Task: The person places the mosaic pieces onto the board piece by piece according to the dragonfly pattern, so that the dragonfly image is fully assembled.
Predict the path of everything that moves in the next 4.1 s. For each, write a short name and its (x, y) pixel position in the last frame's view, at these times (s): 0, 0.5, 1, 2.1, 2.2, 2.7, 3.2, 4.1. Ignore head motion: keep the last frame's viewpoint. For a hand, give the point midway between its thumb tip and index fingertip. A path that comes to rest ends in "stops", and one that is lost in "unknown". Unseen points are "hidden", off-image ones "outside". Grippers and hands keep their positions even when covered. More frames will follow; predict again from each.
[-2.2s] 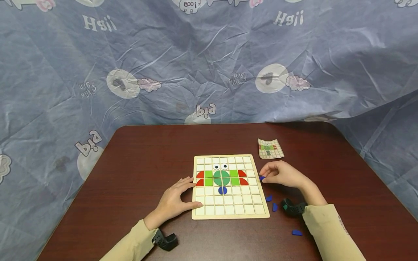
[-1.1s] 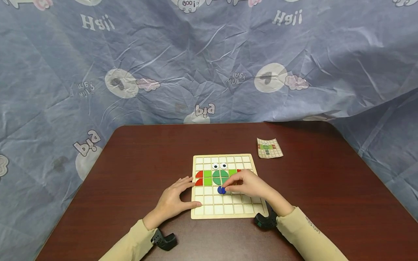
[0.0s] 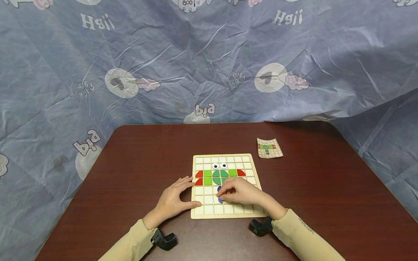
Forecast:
blue semicircle mosaic piece: (295, 232) (295, 232) (295, 232) (295, 232) (295, 232) (291, 223) (286, 216) (264, 189)
right hand: (223, 199) (223, 199) (244, 183) (293, 217) (294, 219) (293, 216) (292, 217) (267, 191)

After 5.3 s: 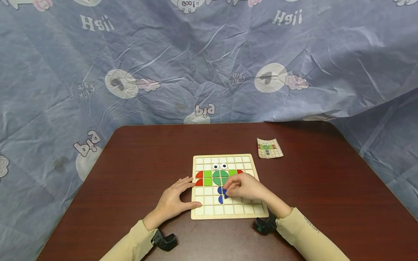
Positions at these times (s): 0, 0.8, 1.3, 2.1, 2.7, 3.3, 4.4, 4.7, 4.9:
blue semicircle mosaic piece: (268, 198) (268, 198) (268, 198) (268, 198) (268, 198) (268, 197) (261, 190) (248, 194) (238, 197)
right hand: (230, 193) (230, 199) (232, 195) (269, 189) (273, 196) (274, 199) (265, 193) (252, 195) (242, 197)

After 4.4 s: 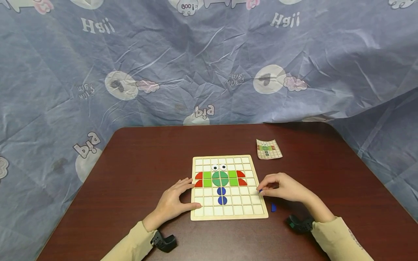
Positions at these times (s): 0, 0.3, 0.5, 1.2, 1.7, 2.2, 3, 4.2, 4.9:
blue semicircle mosaic piece: (261, 191) (248, 194) (237, 197) (222, 207) (221, 211) stops
right hand: (264, 193) (251, 195) (241, 197) (226, 205) (226, 209) (225, 209) (247, 196) (280, 207) (276, 207)

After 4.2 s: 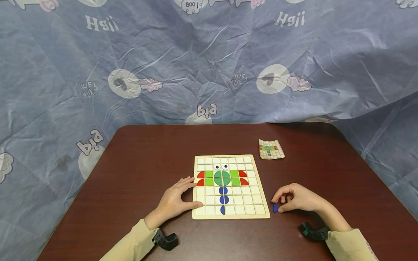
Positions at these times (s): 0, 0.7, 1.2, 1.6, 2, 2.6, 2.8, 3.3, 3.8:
blue semicircle mosaic piece: (276, 208) (272, 206) (272, 207) (270, 204) (256, 199) (237, 203) (233, 206) (229, 212) (228, 211)
right hand: (282, 207) (278, 208) (280, 208) (277, 205) (261, 197) (241, 201) (238, 204) (233, 209) (232, 208)

